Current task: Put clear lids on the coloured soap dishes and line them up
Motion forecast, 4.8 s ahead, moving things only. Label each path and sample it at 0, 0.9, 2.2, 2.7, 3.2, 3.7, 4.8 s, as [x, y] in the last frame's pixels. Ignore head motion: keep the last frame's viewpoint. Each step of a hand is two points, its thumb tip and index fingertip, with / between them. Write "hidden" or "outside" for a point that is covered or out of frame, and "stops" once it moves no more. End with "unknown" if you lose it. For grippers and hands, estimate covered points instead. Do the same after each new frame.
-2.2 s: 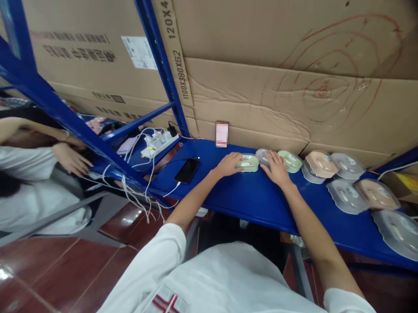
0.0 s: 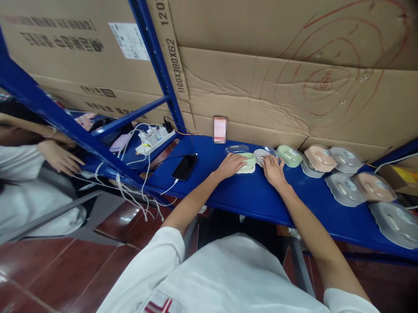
green soap dish: [246, 162] [239, 164] [236, 166] [236, 166] [235, 165] [235, 166] [242, 153]
lavender soap dish: [263, 157] [255, 156] [253, 160] stops
green soap dish: [289, 156] [289, 156] [285, 155] [282, 155] [281, 156] [283, 155] [269, 155]
left hand: [246, 163]/[247, 161] [246, 167]/[249, 165] [240, 158]/[239, 162] [240, 159]/[239, 162] [240, 158]/[239, 161] [240, 160]/[239, 162] [242, 160]/[242, 154]
right hand: [263, 163]/[260, 160] [262, 162]/[259, 158] [280, 160]/[284, 152] [284, 159]/[286, 153] [292, 157]/[290, 152] [284, 158]/[282, 156] [280, 158]/[274, 151]

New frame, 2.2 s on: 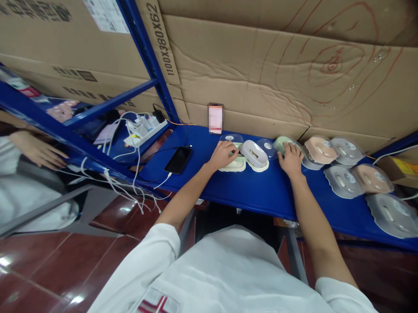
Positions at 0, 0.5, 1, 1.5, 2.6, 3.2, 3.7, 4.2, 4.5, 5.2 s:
green soap dish: [233, 158] [233, 158] [232, 158] [232, 159] [240, 145] [236, 149] [227, 148] [220, 147] stops
green soap dish: [285, 146] [282, 147] [282, 147] [284, 147] [270, 147] [271, 157] stops
peach soap dish: [321, 150] [321, 150] [321, 150] [321, 150] [321, 150] [313, 144] [276, 142] [255, 136] [256, 139] [254, 141]
clear lid: [322, 147] [322, 147] [322, 147] [322, 147] [322, 147] [315, 142] [279, 141] [257, 134] [258, 138] [273, 140]
left hand: [238, 150]/[236, 154] [238, 151]/[236, 154] [237, 150]/[236, 153] [237, 152]/[236, 154] [240, 152]/[240, 146] [247, 160]/[252, 146] [249, 162]/[247, 153] [258, 145]/[249, 124] [255, 149]/[249, 128] [255, 150]/[250, 129]
right hand: [279, 152]/[284, 143] [283, 151]/[286, 144] [292, 148]/[290, 143] [283, 150]/[282, 148] [279, 150]/[274, 142] [311, 148]/[315, 139] [278, 147]/[281, 139] [266, 140]/[264, 132] [265, 145]/[265, 135] [258, 150]/[255, 144]

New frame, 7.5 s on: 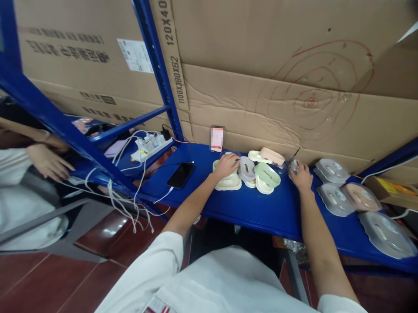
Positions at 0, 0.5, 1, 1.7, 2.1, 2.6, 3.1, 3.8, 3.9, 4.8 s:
grey soap dish: [295, 168] [297, 168] [303, 167] [271, 154] [293, 185] stops
grey soap dish: [332, 170] [332, 170] [332, 170] [332, 170] [332, 169] [318, 169] [290, 163] [242, 153] [245, 154] [241, 152]
left hand: [239, 161]/[241, 160] [238, 161]/[241, 160] [238, 161]/[240, 162] [239, 161]/[241, 163] [239, 162]/[241, 163] [239, 162]/[241, 163] [243, 160]/[246, 157] [236, 150]/[245, 151] [238, 152]/[245, 151] [240, 152]/[235, 147]
right hand: [291, 169]/[297, 161] [292, 166]/[297, 160] [295, 166]/[300, 167] [286, 163]/[285, 155] [312, 172]/[325, 167] [313, 172]/[329, 168] unknown

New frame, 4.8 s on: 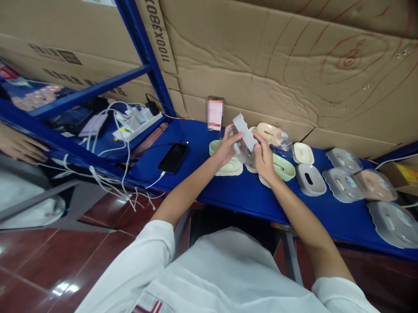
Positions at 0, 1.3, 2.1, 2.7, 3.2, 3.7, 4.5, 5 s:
grey soap dish: [244, 132] [257, 140] [299, 133] [309, 154] stops
grey soap dish: [342, 185] [342, 185] [342, 185] [342, 185] [336, 184] [261, 142] [247, 141] [292, 132]
left hand: [243, 133]/[238, 126] [253, 142]/[246, 128] [242, 134]/[237, 125] [245, 145]/[247, 145] [252, 153]/[252, 156] [257, 148]/[257, 135] [253, 145]/[249, 130] [250, 140]/[238, 116]
right hand: [256, 145]/[251, 132] [259, 140]/[267, 130] [302, 129]/[315, 122] [351, 160]/[358, 154] [329, 189]/[345, 179] [266, 155]/[270, 136] [249, 159]/[248, 141] [294, 139]/[292, 135]

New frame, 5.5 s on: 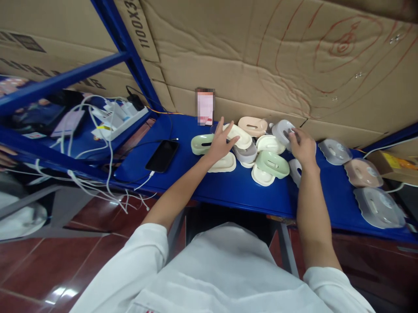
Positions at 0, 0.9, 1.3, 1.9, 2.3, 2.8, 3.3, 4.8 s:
grey soap dish: [285, 133] [312, 165] stops
grey soap dish: [379, 208] [379, 208] [374, 204] [314, 157] [244, 139] [243, 138] [274, 128] [292, 145]
grey soap dish: [334, 151] [334, 151] [334, 151] [334, 151] [334, 151] [334, 151] [334, 151] [342, 139]
clear lid: [380, 206] [380, 206] [376, 202] [320, 155] [263, 126] [271, 148] stops
clear lid: [335, 150] [335, 150] [335, 150] [335, 150] [335, 150] [335, 150] [335, 150] [343, 137]
cream drain tray: [238, 136] [238, 135] [236, 135] [228, 132] hidden hidden hidden hidden
cream drain tray: hidden hidden hidden hidden hidden hidden [236, 133] [247, 139]
left hand: [241, 138]/[235, 123] [248, 148]/[249, 145] [247, 148]/[249, 146] [257, 159]/[254, 125] [249, 141]/[238, 122] [250, 143]/[239, 123] [244, 138]/[230, 117] [248, 143]/[245, 131]
right hand: [293, 133]/[291, 129] [323, 177]/[323, 164] [361, 205]/[393, 198] [301, 176]/[333, 158] [268, 135]/[267, 122] [249, 155]/[245, 140] [274, 138]/[274, 129] [331, 138]/[350, 135]

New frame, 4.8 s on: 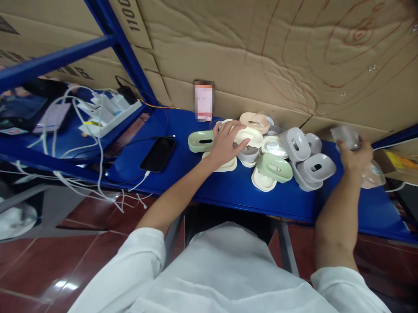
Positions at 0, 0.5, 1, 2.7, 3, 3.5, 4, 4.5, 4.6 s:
grey soap dish: [346, 137] [245, 128] [242, 125] [273, 118] stops
peach soap dish: [373, 175] [373, 175] [373, 175] [358, 161] [272, 140] [253, 131] [247, 126] [243, 123] [246, 120]
clear lid: [347, 136] [268, 111] [272, 121] hidden hidden hidden hidden hidden hidden
clear lid: [374, 173] [374, 173] [374, 173] [365, 159] [277, 137] [293, 106] [291, 118] hidden hidden
left hand: [250, 142]/[248, 129] [248, 138]/[234, 112] [248, 136]/[230, 107] [248, 137]/[245, 127] [258, 161]/[254, 116] [249, 142]/[240, 112] [241, 133]/[229, 108] [238, 131]/[232, 106] [238, 131]/[232, 106]
right hand: [335, 137]/[355, 134] [267, 126]/[265, 109] [261, 132]/[260, 112] [348, 163]/[374, 159] [278, 162]/[290, 127] [288, 116]/[290, 102] [284, 120]/[282, 111] [243, 136]/[234, 127] [251, 124]/[244, 120]

